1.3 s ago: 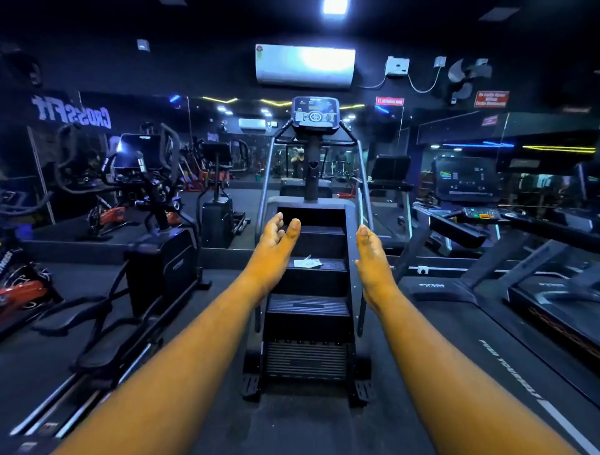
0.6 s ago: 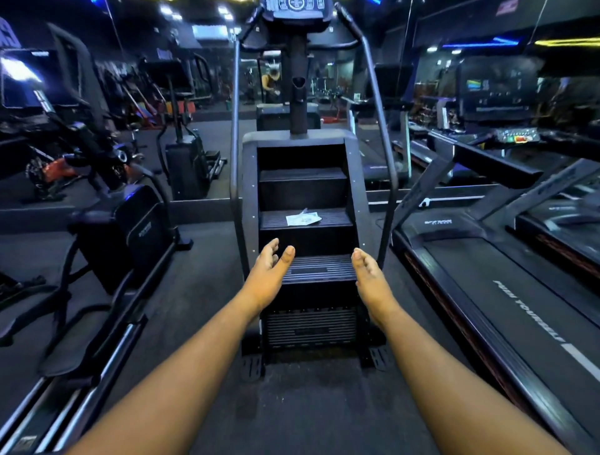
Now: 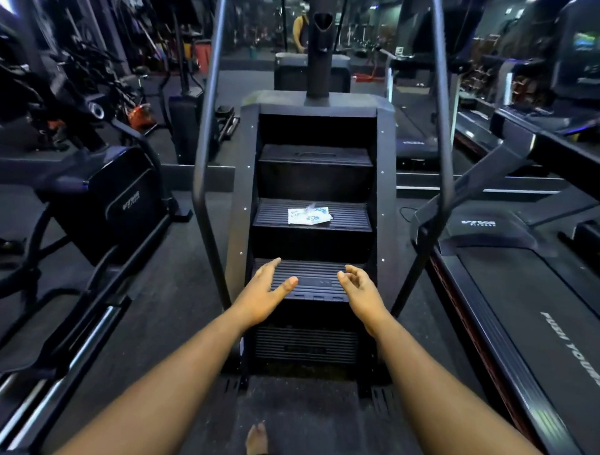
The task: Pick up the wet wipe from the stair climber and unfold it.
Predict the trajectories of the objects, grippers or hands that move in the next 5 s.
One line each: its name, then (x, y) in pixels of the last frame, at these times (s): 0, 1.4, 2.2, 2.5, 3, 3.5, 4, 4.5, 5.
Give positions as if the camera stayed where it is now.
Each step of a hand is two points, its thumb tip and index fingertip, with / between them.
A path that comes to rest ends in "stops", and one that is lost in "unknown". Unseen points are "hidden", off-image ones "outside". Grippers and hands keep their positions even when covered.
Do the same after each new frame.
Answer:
white wet wipe: (312, 214) (315, 213) (332, 194) (333, 197) (369, 236) (475, 305) outside outside outside
left hand: (295, 278)/(279, 258) (303, 221)/(302, 206) (313, 213)/(307, 200) (331, 204)/(330, 204) (368, 232)/(371, 236) (485, 313)/(479, 303) (565, 354)/(577, 367) outside outside
right hand: (338, 273)/(343, 268) (318, 215)/(323, 213) (337, 194)/(337, 195) (336, 196)/(337, 194) (382, 234)/(376, 236) (489, 295)/(485, 303) outside outside outside

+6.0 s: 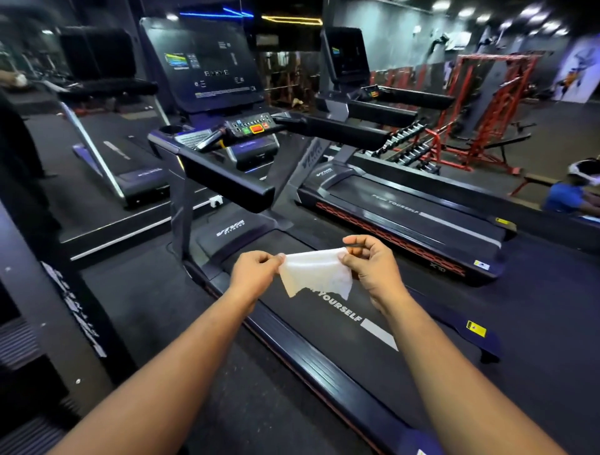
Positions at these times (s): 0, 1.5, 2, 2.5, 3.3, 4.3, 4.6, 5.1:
white wet wipe: (316, 272) (287, 238) (288, 248) (292, 241) (281, 250) (273, 275) (254, 219) (258, 236)
left hand: (283, 253)/(279, 272) (240, 228)/(243, 227) (283, 264)/(287, 247) (258, 220)/(264, 216) (244, 210)/(269, 231) (265, 262)/(271, 256) (240, 218)/(243, 202) (227, 219)/(262, 221)
right hand: (340, 259)/(344, 243) (312, 209)/(313, 215) (300, 213)/(300, 218) (324, 240)/(325, 239) (272, 233)/(284, 242) (279, 259)/(280, 259) (283, 224)/(277, 218) (282, 216)/(272, 202)

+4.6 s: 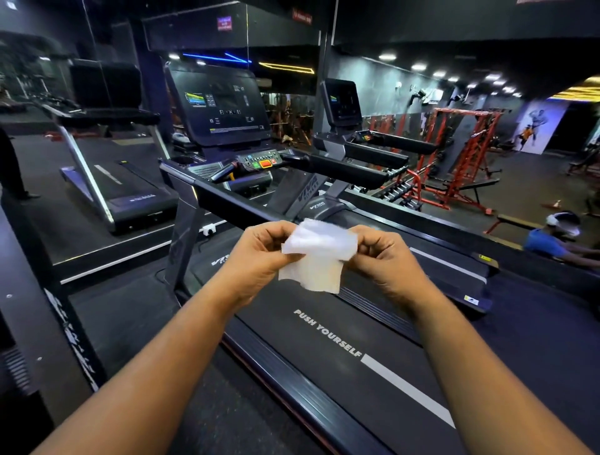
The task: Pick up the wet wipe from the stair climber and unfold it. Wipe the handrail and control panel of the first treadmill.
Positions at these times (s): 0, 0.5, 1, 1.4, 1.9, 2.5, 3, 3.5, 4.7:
white wet wipe: (317, 253) (310, 269) (296, 291) (293, 286) (272, 237) (277, 252) (281, 221) (277, 203) (272, 210)
left hand: (307, 252)/(311, 238) (281, 252)/(311, 255) (300, 280)/(302, 267) (279, 278)/(299, 298) (260, 251)/(263, 237) (266, 249)/(265, 240) (272, 216)/(272, 211) (269, 216)/(274, 207) (231, 218)/(258, 202)
right hand: (341, 259)/(337, 253) (333, 250)/(326, 237) (304, 279)/(301, 271) (302, 276)/(297, 278) (285, 248)/(282, 234) (295, 244)/(285, 237) (283, 219)/(281, 218) (284, 204)/(281, 201) (248, 215)/(276, 212)

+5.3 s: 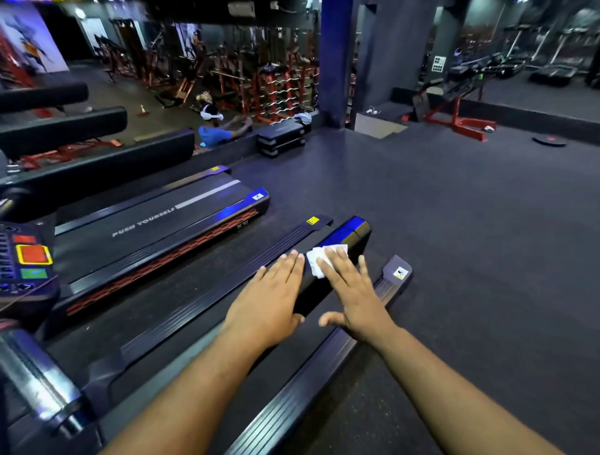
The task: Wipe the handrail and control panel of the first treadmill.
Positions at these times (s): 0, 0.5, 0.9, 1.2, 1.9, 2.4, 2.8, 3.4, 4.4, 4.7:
white wet wipe: (325, 259) (338, 267) (344, 267) (349, 236) (315, 254) (310, 263) (281, 298) (339, 266) (330, 252) (353, 261)
left hand: (307, 310)/(301, 247) (307, 310)/(303, 248) (306, 309)/(304, 248) (307, 311)/(303, 249) (286, 324)/(279, 261) (255, 357)/(247, 288) (254, 359)/(247, 289) (254, 355)/(249, 286) stops
right hand: (315, 315)/(321, 257) (312, 306)/(340, 268) (317, 296)/(342, 268) (323, 263)/(342, 228) (318, 298)/(314, 246) (293, 315)/(300, 258) (264, 366)/(277, 289) (305, 292)/(344, 260) (308, 266)/(340, 241) (329, 268)/(354, 251)

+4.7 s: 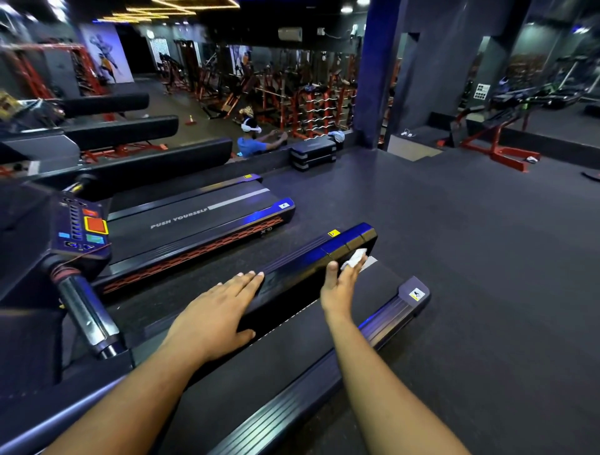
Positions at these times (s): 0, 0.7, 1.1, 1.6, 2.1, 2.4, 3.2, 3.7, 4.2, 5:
white wet wipe: (355, 259) (344, 256) (349, 240) (305, 264) (252, 293) (250, 303) (170, 358) (202, 365) (236, 340) (203, 318)
left hand: (260, 324)/(261, 263) (260, 323)/(263, 263) (259, 324)/(261, 264) (255, 326)/(253, 267) (199, 368)/(194, 297) (180, 385)/(172, 308) (162, 386)/(142, 296) (168, 396)/(159, 305) (169, 394)/(161, 307) (169, 393)/(153, 307)
right hand: (331, 260)/(359, 253) (315, 258)/(347, 253) (315, 248)/(342, 238) (268, 301)/(293, 256) (206, 351)/(241, 288) (210, 354)/(245, 288) (134, 449)/(153, 353) (154, 438)/(195, 355) (189, 363)/(249, 325) (162, 412)/(178, 323)

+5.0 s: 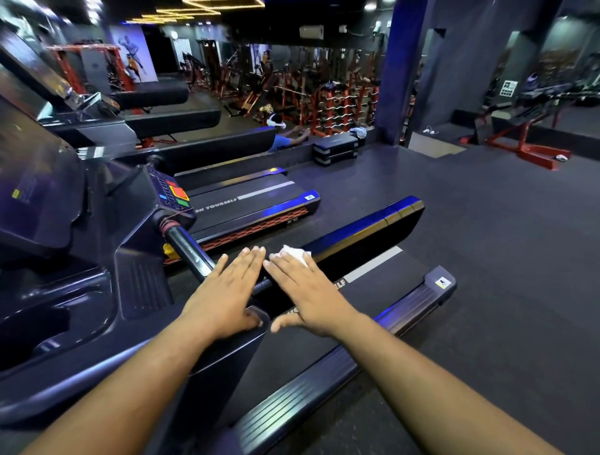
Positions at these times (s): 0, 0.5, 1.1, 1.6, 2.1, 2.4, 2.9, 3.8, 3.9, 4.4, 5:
white wet wipe: (293, 256) (335, 244) (403, 209) (418, 201) (409, 215) (385, 214) (389, 234) (358, 230) (361, 228) (330, 241) (290, 260)
left hand: (266, 314)/(258, 243) (311, 291)/(313, 235) (347, 268)/(355, 220) (368, 253)/(380, 209) (368, 254)/(379, 210) (358, 262)/(363, 213) (348, 268)/(357, 219) (340, 269)/(342, 220) (334, 273)/(336, 222) (287, 302)/(280, 244) (222, 334)/(213, 273)
right hand: (268, 323)/(271, 261) (322, 288)/(327, 237) (383, 229)/(398, 203) (414, 200)/(420, 196) (384, 227)/(402, 215) (361, 245)/(371, 214) (360, 241)/(391, 226) (337, 272)/(348, 229) (348, 260)/(361, 219) (318, 280)/(327, 233) (263, 302)/(289, 251)

